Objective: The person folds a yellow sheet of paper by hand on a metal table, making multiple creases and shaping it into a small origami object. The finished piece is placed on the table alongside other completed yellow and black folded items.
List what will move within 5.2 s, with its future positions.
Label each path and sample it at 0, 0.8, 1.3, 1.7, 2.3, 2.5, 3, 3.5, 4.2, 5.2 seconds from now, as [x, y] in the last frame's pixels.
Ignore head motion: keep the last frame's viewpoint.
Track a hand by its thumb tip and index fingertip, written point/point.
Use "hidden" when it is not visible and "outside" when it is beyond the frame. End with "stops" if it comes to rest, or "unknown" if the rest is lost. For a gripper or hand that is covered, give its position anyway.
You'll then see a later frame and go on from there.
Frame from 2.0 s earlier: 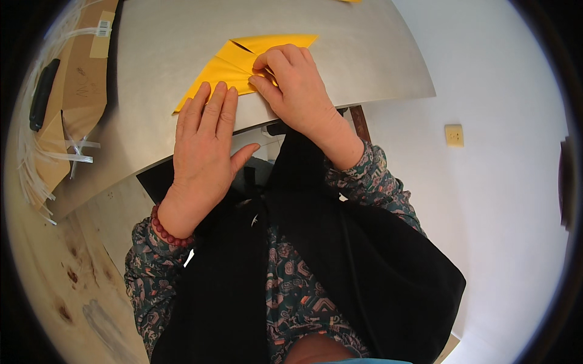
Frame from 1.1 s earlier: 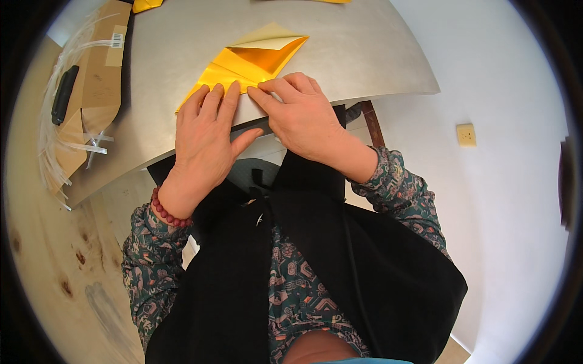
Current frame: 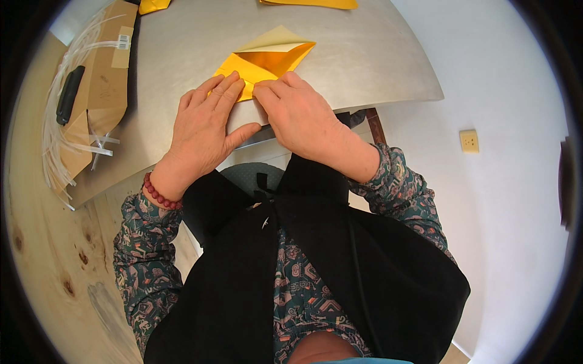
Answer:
gold foil origami paper: [252, 71] [250, 68] [246, 69] [243, 72] [237, 70] [239, 66] [234, 98] [240, 93] [251, 85] [238, 86]
left hand: [253, 123]/[239, 80] [242, 120]/[232, 79] [240, 125]/[231, 78] [224, 143]/[215, 102] [215, 130]/[208, 101] [216, 127]/[212, 101] [209, 139]/[201, 120] [197, 103]/[195, 96] [243, 108]/[234, 83] [250, 107]/[235, 80]
right hand: [272, 114]/[257, 92] [265, 103]/[251, 77] [263, 104]/[249, 81] [262, 104]/[247, 81] [259, 100]/[237, 78] [261, 94]/[242, 72] [266, 123]/[258, 82] [277, 88]/[268, 66] [271, 73]/[265, 57] [242, 86]/[240, 67]

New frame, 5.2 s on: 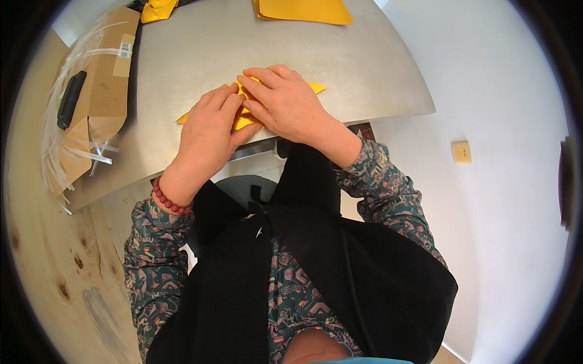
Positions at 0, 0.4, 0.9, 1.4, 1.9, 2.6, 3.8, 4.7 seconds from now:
left hand: [254, 124]/[241, 95] [238, 134]/[229, 101] [201, 151]/[193, 115] [216, 128]/[212, 99] [224, 127]/[221, 101] [242, 141]/[229, 109] [251, 160]/[240, 121] [254, 161]/[241, 120]
right hand: [247, 102]/[246, 81] [249, 101]/[245, 80] [245, 103]/[242, 79] [245, 103]/[242, 78] [268, 126]/[261, 110] [253, 93]/[246, 78] [241, 94]/[253, 72] [238, 95]/[251, 71]

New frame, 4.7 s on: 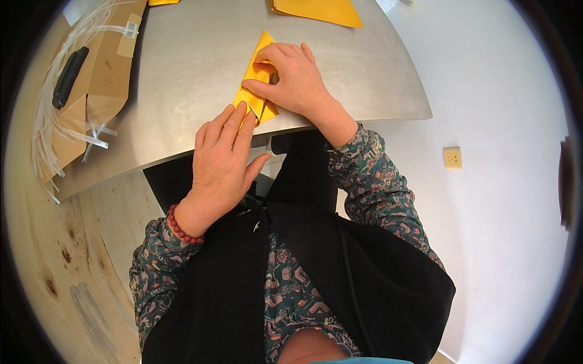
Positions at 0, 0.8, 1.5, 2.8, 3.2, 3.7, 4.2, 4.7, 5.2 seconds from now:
left hand: [258, 155]/[250, 112] [238, 74]/[249, 59] [240, 79]/[258, 49] [237, 79]/[258, 47] [235, 78]/[255, 43] [236, 80]/[245, 49] [232, 115]/[245, 104] [233, 125]/[243, 110] [238, 116]/[240, 101]
right hand: [246, 86]/[261, 64] [245, 86]/[259, 64] [253, 102]/[256, 67] [261, 88]/[272, 60] [269, 107]/[270, 78] [272, 132]/[275, 108] [274, 131]/[278, 113] [274, 128]/[276, 113] [270, 111]/[276, 109]

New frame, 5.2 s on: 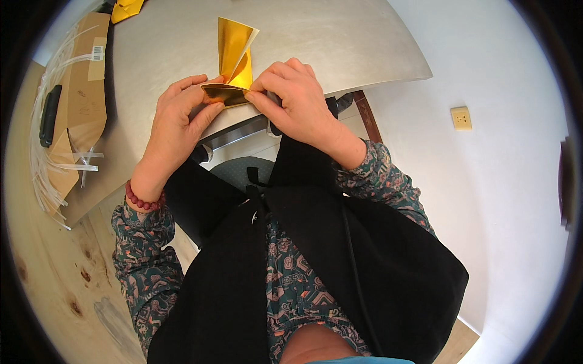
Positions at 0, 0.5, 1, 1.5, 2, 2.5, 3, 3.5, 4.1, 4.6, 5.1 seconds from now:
gold foil origami paper: [234, 75] [234, 74] [237, 71] [244, 67] [245, 66] [247, 67] [262, 91] [216, 26] [231, 20] [235, 23] [241, 27]
left hand: [219, 109]/[218, 94] [216, 106]/[211, 101] [221, 91]/[214, 93] [227, 87]/[214, 95] [229, 83]/[216, 71] [231, 85]/[233, 64] [255, 114]/[243, 86] [213, 45]/[219, 40] [226, 35]/[235, 36] [226, 36]/[239, 40] [223, 36]/[242, 45]
right hand: [251, 98]/[257, 95] [249, 94]/[259, 94] [247, 94]/[260, 95] [250, 95]/[264, 97] [249, 95]/[264, 92] [277, 123]/[292, 119] [268, 129]/[266, 116] [246, 57]/[237, 44] [264, 37]/[259, 39] [269, 44]/[264, 45] [275, 43]/[271, 49]

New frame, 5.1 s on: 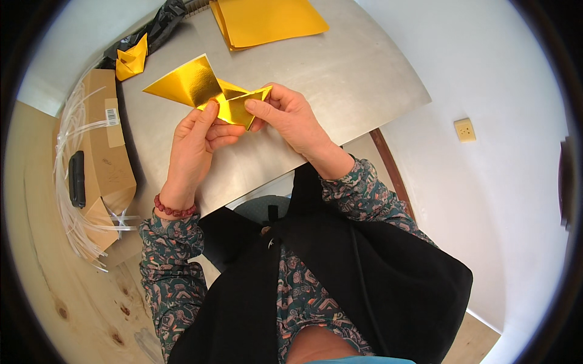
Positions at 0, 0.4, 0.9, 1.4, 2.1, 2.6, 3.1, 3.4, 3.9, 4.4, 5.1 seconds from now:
gold foil origami paper: [219, 94] [222, 96] [223, 97] [225, 97] [217, 96] [218, 95] [219, 98] [219, 98] [219, 102] [227, 93] [232, 95]
left hand: [207, 104]/[225, 107] [209, 104]/[230, 107] [207, 105]/[229, 107] [209, 107]/[230, 107] [204, 102]/[221, 109] [205, 103]/[221, 109] [205, 106]/[222, 105] [206, 106]/[223, 103] [208, 106]/[225, 107] [214, 104]/[233, 104] [221, 105]/[237, 107]
right hand: [248, 103]/[248, 106] [250, 99]/[251, 106] [255, 93]/[253, 104] [259, 85]/[259, 103] [245, 102]/[244, 108] [241, 114]/[237, 110] [246, 108]/[247, 108] [255, 98]/[252, 108] [253, 102]/[251, 88] [249, 114]/[256, 111] [253, 111]/[255, 107]

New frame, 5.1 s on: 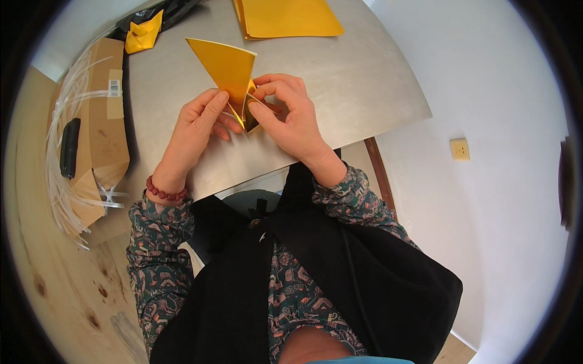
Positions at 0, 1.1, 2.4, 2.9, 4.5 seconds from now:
gold foil origami paper: [237, 86] [243, 83] [238, 123] [241, 126] [251, 139]
left hand: [224, 95]/[239, 99] [239, 107]/[245, 102] [222, 121]/[215, 122] [220, 122]/[216, 118] [219, 114]/[217, 126]
right hand: [254, 106]/[257, 102] [252, 117]/[252, 105] [245, 113]/[248, 105] [242, 117]/[241, 106] [237, 117]/[237, 114]

